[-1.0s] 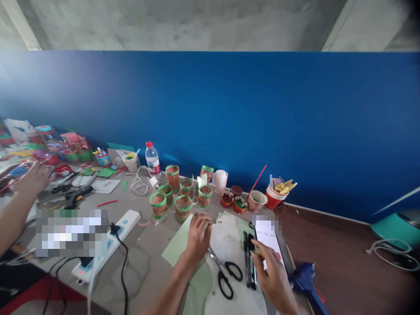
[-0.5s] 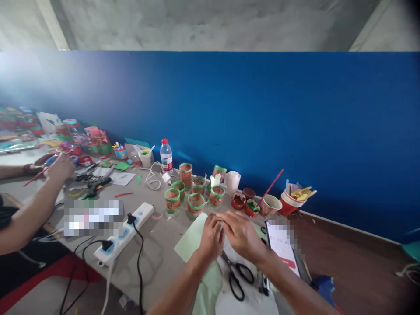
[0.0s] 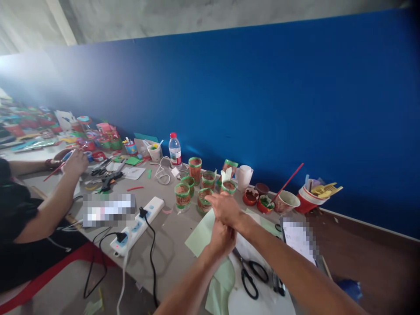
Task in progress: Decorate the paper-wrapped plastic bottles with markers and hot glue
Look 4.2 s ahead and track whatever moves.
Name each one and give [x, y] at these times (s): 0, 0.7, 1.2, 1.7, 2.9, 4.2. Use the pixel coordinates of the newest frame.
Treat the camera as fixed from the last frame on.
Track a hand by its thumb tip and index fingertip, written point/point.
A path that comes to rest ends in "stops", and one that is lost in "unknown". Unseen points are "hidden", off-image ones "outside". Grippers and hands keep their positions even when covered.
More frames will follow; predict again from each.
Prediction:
paper-wrapped plastic bottle with green rims: [204, 201] [204, 202] [210, 192] [250, 239] [260, 260] [248, 249]
left hand: [234, 223]/[239, 217] [233, 222]/[238, 217] [232, 222]/[239, 217] [231, 212]/[240, 217] unknown
right hand: [212, 203]/[207, 202] [214, 200]/[213, 204] [223, 192]/[218, 195] [282, 240]/[272, 238] [282, 253]/[278, 253] [279, 249]/[273, 240]

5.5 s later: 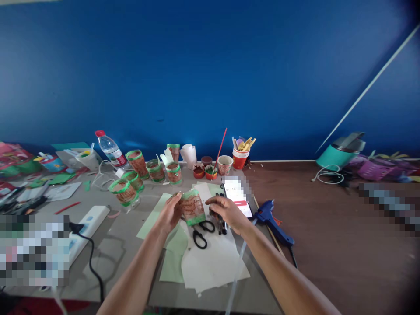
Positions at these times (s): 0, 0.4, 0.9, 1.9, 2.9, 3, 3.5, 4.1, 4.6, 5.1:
paper-wrapped plastic bottle with green rims: [192, 207] [190, 203] [193, 202] [204, 187] [202, 191] [201, 191] [197, 189] [191, 187] [190, 187] [187, 186]
right hand: [209, 206]/[205, 204] [204, 210]/[204, 200] [202, 212]/[205, 196] [211, 199]/[218, 186] [204, 209]/[212, 190] [204, 209]/[212, 190] [205, 210]/[211, 190] [222, 195]/[218, 191] [226, 192]/[223, 190] [224, 191]/[220, 189]

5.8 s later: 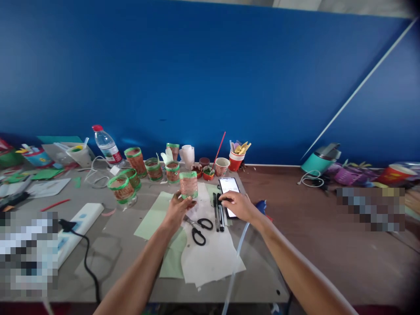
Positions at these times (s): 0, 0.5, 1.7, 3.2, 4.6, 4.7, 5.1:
paper-wrapped plastic bottle with green rims: [188, 186] [189, 185] [189, 185] [187, 184] [189, 179] [187, 181] [184, 177]
black and silver marker: [220, 214] [220, 214] [220, 214] [212, 202] [202, 232] [200, 231] [204, 225]
left hand: [193, 196]/[186, 192] [194, 195]/[188, 191] [194, 195]/[188, 192] [192, 194]/[190, 190] [184, 187]/[193, 195] [183, 186]/[192, 194] [179, 185]/[191, 191]
right hand: [223, 201]/[218, 201] [230, 206]/[220, 209] [220, 212]/[214, 215] [221, 214]/[212, 205] [202, 266]/[192, 249] [203, 258]/[192, 247] [197, 253]/[190, 232]

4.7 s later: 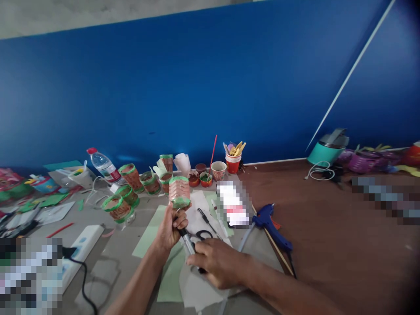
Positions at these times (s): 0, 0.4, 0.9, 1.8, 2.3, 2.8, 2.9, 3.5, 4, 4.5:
paper-wrapped plastic bottle with green rims: [180, 192] [176, 189] [191, 196] [190, 196] [185, 194] [183, 192] [172, 187] [177, 191] [188, 197] [195, 200]
black and silver marker: [191, 249] [191, 245] [206, 245] [207, 245] [209, 252] [206, 246] [206, 243] [213, 223] [217, 246] [207, 269]
left hand: [176, 199]/[186, 207] [171, 198]/[185, 204] [183, 206]/[199, 215] [182, 207]/[198, 214] [179, 207]/[195, 213] [174, 205]/[188, 209] [169, 201]/[182, 204] [176, 203]/[178, 212] [191, 210]/[190, 212] [197, 214]/[193, 207]
right hand: [202, 276]/[190, 264] [193, 272]/[186, 248] [198, 242]/[198, 247] [198, 241]/[202, 249] [196, 238]/[199, 246] [198, 248]/[203, 248] [199, 250]/[205, 244] [210, 219]/[204, 212] [209, 262]/[208, 228] [199, 272]/[190, 261]

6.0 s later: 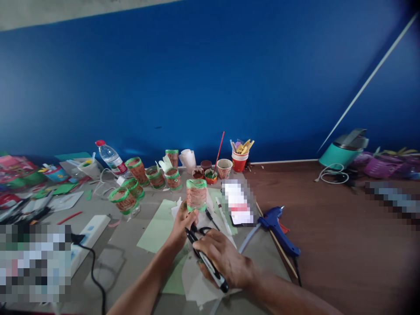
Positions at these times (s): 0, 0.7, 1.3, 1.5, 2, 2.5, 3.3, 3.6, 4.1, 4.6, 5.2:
black and silver marker: [207, 261] [209, 257] [210, 257] [207, 254] [208, 267] [209, 262] [206, 266] [206, 270] [210, 273] [206, 270] [199, 275]
right hand: [200, 265]/[192, 250] [201, 263]/[193, 248] [203, 255]/[194, 246] [203, 253]/[193, 244] [201, 269]/[190, 258] [203, 265]/[193, 257] [198, 271]/[190, 261] [199, 277]/[188, 259] [197, 276]/[190, 262] [198, 269]/[190, 261] [198, 284]/[189, 274]

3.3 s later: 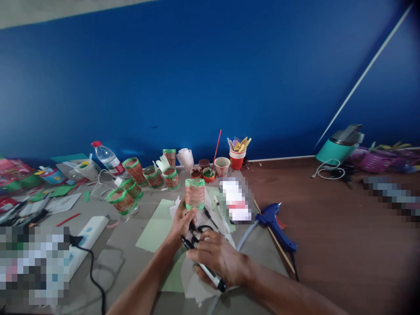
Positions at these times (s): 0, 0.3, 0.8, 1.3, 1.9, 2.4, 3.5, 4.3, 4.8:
black and silver marker: [204, 264] [204, 268] [208, 270] [205, 268] [198, 273] [201, 274] [193, 275] [190, 281] [192, 281]
right hand: [196, 269]/[188, 259] [197, 275]/[186, 258] [195, 274]/[188, 260] [197, 267]/[189, 259] [196, 282]/[187, 272] [198, 290]/[190, 273] [192, 288]/[181, 272] [194, 299]/[178, 282] [197, 310]/[189, 290]

